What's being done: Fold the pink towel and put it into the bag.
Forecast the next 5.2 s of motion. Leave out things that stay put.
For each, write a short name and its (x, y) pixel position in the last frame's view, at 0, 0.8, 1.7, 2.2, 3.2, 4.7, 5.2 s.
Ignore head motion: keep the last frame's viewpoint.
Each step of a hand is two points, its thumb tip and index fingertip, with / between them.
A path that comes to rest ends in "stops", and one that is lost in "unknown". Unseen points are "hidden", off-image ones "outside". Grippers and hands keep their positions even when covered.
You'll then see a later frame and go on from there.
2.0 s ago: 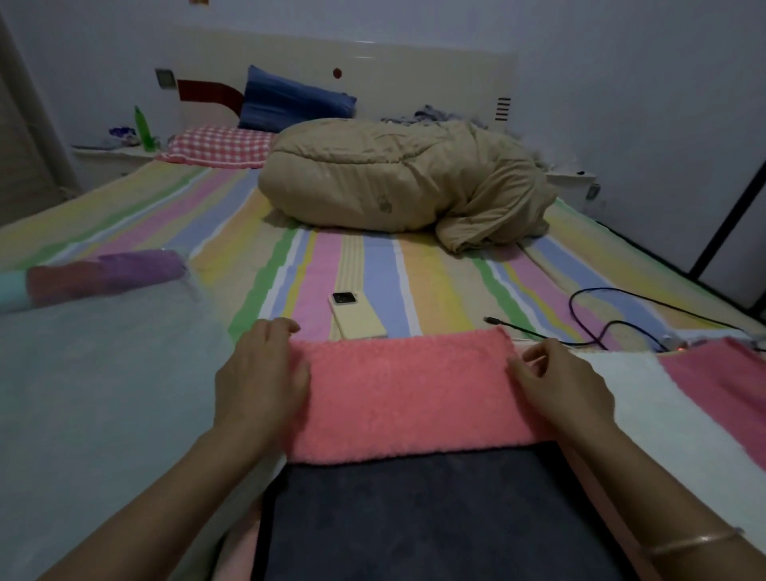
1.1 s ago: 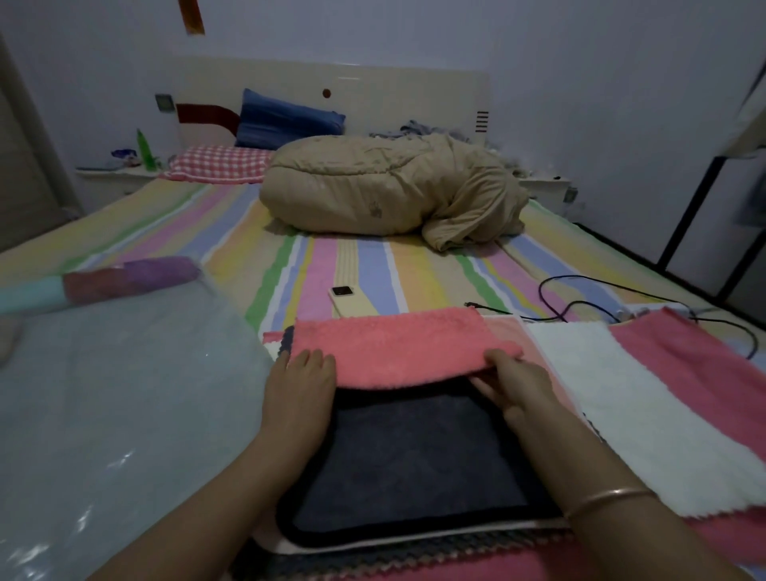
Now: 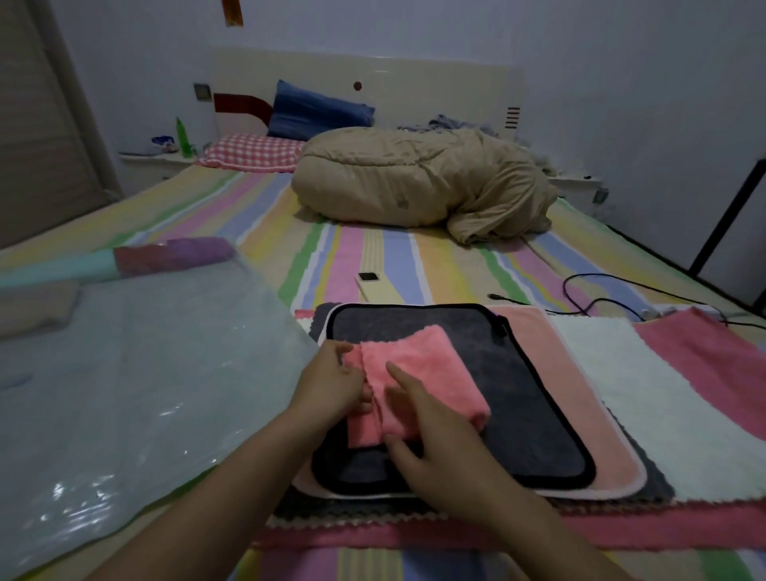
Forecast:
coral pink towel: (419, 381) (409, 385) (400, 378) (369, 365) (142, 440) (91, 278) (70, 293)
left hand: (353, 372)/(354, 346) (361, 381)/(362, 339) (411, 418)/(407, 380) (265, 440)/(257, 412) (19, 559)/(46, 489) unknown
right hand: (386, 432)/(384, 355) (453, 427)/(442, 370) (432, 388)/(448, 342) (339, 407)/(376, 377) (187, 440)/(191, 444) (122, 284)/(127, 279) (90, 265)/(103, 260)

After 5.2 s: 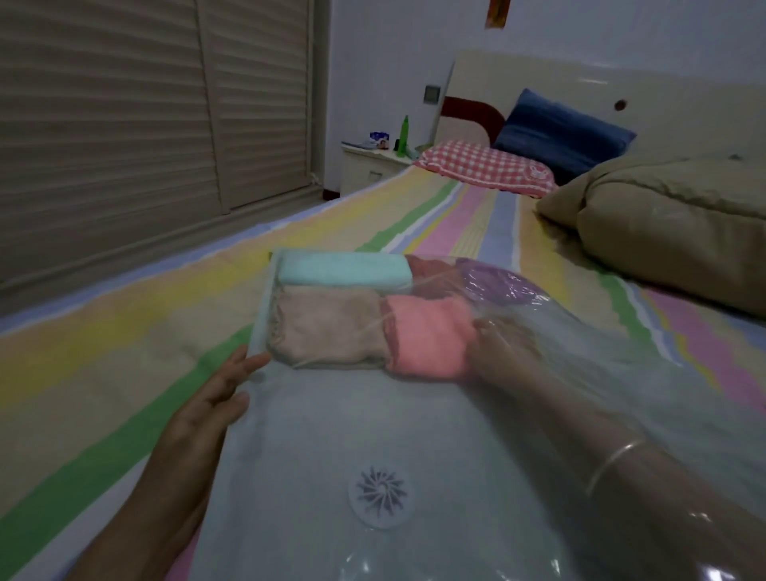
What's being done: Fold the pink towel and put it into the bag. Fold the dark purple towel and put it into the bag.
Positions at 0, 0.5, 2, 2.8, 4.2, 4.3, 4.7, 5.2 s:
coral pink towel: (431, 335) (428, 319) (413, 320) stops
clear plastic vacuum bag: hidden (419, 409) (369, 444) (406, 430) stops
right hand: (464, 301)/(454, 289) (387, 327)/(392, 345) unknown

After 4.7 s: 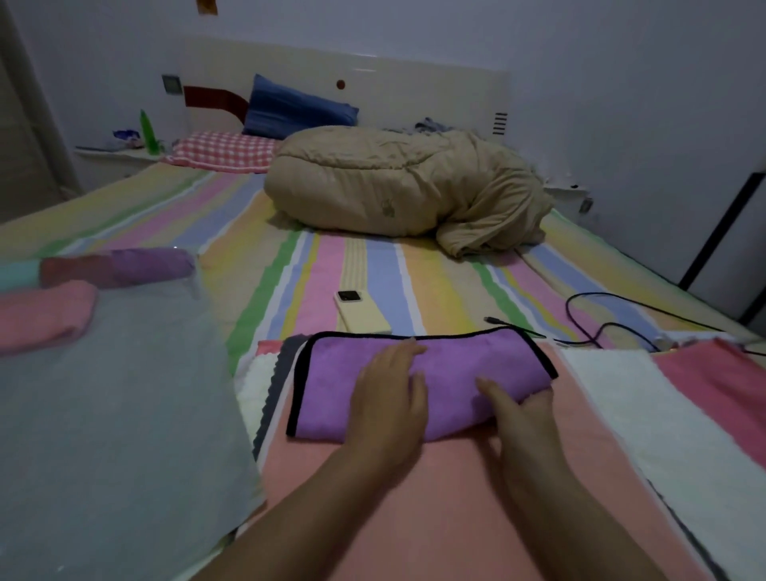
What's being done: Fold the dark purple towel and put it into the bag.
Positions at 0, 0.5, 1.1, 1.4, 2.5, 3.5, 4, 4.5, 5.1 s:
purple and dark gray towel with black trim: (431, 383) (361, 373) (365, 386) (453, 459) (196, 514) outside outside (53, 367) (96, 287)
clear plastic vacuum bag: (108, 407) (108, 407) (108, 407) (108, 407) outside outside outside outside (55, 394)
left hand: (419, 371)/(424, 350) (315, 367)/(303, 366) (310, 388)/(300, 352) (365, 442)/(397, 419) outside outside outside outside outside
right hand: (476, 376)/(508, 359) (354, 434)/(340, 400) (402, 387)/(433, 361) (507, 434)/(460, 437) outside/(246, 524) outside outside (22, 396)/(71, 369) (81, 299)/(113, 290)

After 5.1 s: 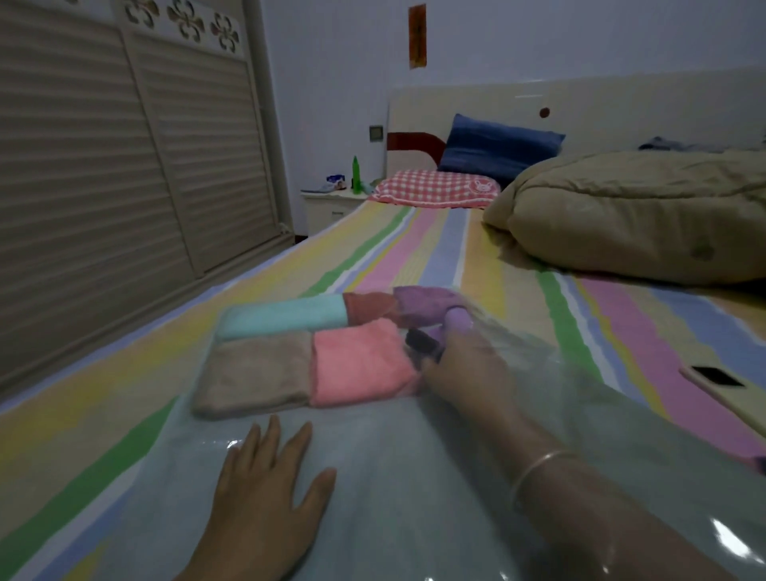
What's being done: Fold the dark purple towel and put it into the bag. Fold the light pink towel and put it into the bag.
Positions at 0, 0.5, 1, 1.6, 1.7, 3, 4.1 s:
purple and dark gray towel with black trim: (443, 335) (457, 358) (449, 338) (465, 353) stops
clear plastic vacuum bag: (371, 443) (382, 450) (371, 448) (411, 504) (432, 559) outside outside
left hand: (323, 488)/(309, 405) (328, 475)/(308, 427) (327, 484)/(306, 445) (337, 509)/(328, 453) (450, 554)/(436, 491) unknown
right hand: (420, 345)/(443, 338) (420, 396)/(430, 378) (440, 367)/(422, 343) (491, 552)/(487, 513) outside unknown

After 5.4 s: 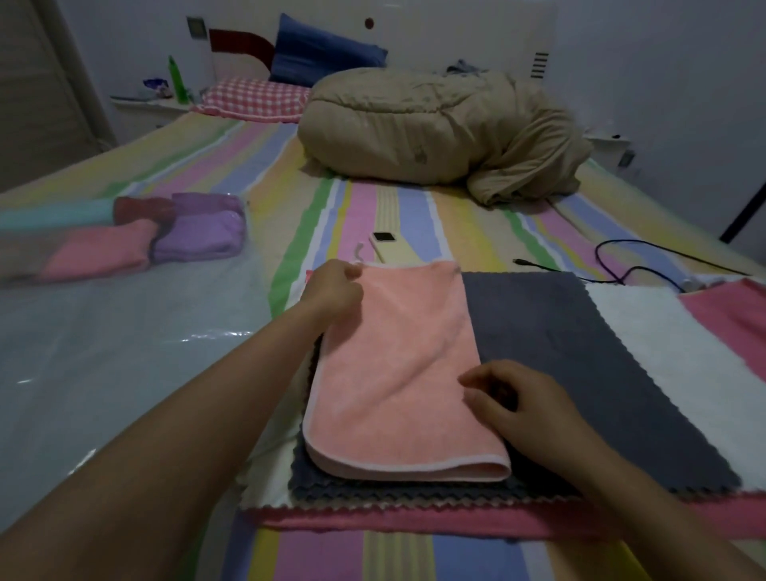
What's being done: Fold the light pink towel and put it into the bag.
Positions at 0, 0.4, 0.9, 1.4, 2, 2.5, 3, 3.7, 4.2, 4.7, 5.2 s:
light pink towel with white trim: (401, 371) (398, 375) (402, 363) (406, 368) (406, 365) (405, 339) (405, 307) (440, 308) (469, 334) (429, 335) (428, 329)
left hand: (349, 287)/(357, 270) (349, 285)/(350, 267) (435, 375)/(432, 332) (436, 489)/(431, 396) (315, 459)/(344, 416) (356, 403)/(353, 390) (365, 255)/(354, 273) (423, 292)/(425, 271) (489, 370)/(458, 308) (402, 303)/(424, 291) (407, 303)/(392, 328)
right hand: (466, 391)/(460, 380) (464, 347)/(471, 341) (463, 446)/(440, 381) (516, 469)/(525, 477) (509, 457)/(493, 438) (490, 348)/(480, 358) (464, 248)/(463, 261) (465, 292)/(469, 304) (519, 322)/(510, 330) (452, 310)/(449, 277) (383, 375)/(384, 323)

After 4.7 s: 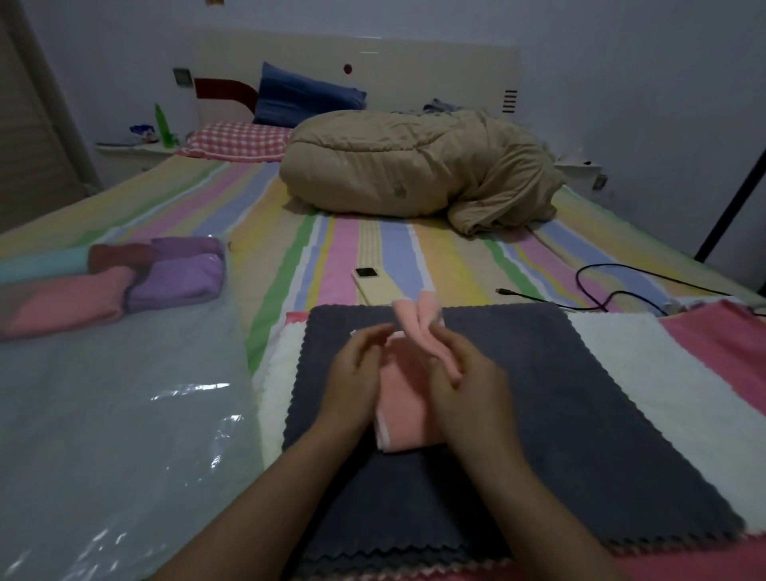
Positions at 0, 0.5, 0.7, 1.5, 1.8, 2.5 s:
light pink towel with white trim: (410, 377) (408, 371) (395, 374) (94, 533) (46, 562) (83, 567)
clear plastic vacuum bag: (114, 395) (114, 395) (114, 395) (63, 416) (59, 415) (49, 400)
left hand: (381, 345)/(403, 332) (387, 345)/(373, 371) (388, 341)/(384, 350) outside outside outside
right hand: (432, 353)/(427, 318) (362, 427)/(363, 367) (405, 382)/(369, 378) (46, 525)/(99, 505) (27, 535)/(35, 547) (29, 559)/(103, 527)

